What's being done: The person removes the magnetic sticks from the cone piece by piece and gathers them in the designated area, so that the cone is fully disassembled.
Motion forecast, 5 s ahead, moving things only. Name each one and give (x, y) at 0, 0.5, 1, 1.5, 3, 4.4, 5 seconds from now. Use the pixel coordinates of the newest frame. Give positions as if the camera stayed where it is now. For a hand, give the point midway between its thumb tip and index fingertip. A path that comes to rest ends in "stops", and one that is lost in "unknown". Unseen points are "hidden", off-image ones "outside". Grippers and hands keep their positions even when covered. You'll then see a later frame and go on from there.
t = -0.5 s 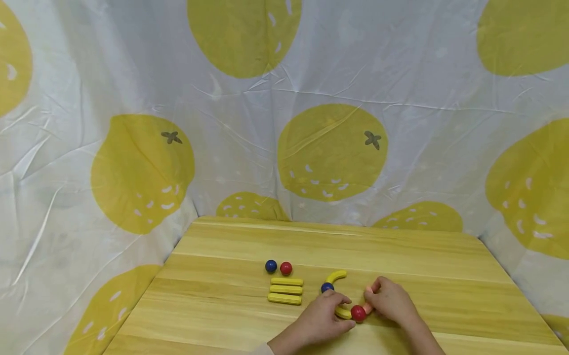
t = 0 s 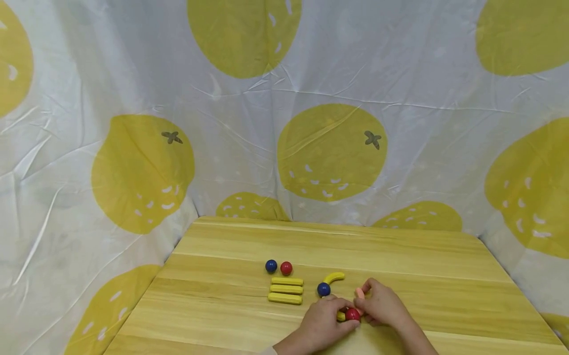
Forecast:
pink curved magnetic stick: (361, 297) (378, 285) (394, 282) hidden hidden (397, 286) (397, 286)
yellow curved magnetic stick: (334, 276) (338, 278) (341, 280) (351, 288) (366, 289) (406, 286) (407, 286)
yellow curved magnetic stick: (340, 316) (340, 318) (341, 320) (342, 326) (333, 332) (336, 331) (339, 317)
blue magnetic ball: (324, 289) (326, 290) (329, 290) (334, 296) (338, 303) (337, 303) (329, 297)
red magnetic ball: (352, 316) (352, 319) (353, 321) (352, 330) (347, 346) (350, 344) (355, 327)
left hand: (353, 319) (353, 324) (354, 327) (355, 335) (338, 307) (339, 302) (332, 299)
right hand: (352, 300) (371, 288) (390, 287) (367, 280) (358, 294) (399, 278) (338, 319)

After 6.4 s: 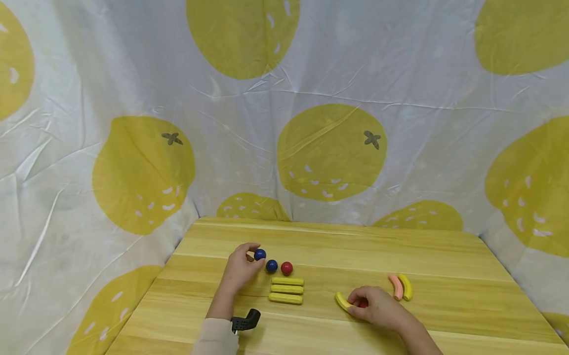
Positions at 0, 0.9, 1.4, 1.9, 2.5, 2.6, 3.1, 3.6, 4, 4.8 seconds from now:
yellow curved magnetic stick: (342, 302) (345, 299) (349, 302) (353, 297) (350, 304) (349, 304) (348, 306) (348, 306) (349, 300) (359, 292)
blue magnetic ball: (260, 254) (257, 265) stops
red magnetic ball: (363, 306) (362, 314) (362, 318) (344, 312) (336, 310) (335, 309) (334, 310) (333, 310) (331, 309) (252, 256)
left hand: (256, 255) (254, 264) (249, 256) (308, 276) (337, 315) (336, 314) (334, 314) (334, 315) (331, 312) (250, 255)
right hand: (341, 310) (341, 304) (340, 299) (348, 301) (345, 309) (343, 309) (343, 312) (343, 312) (346, 308) (354, 299)

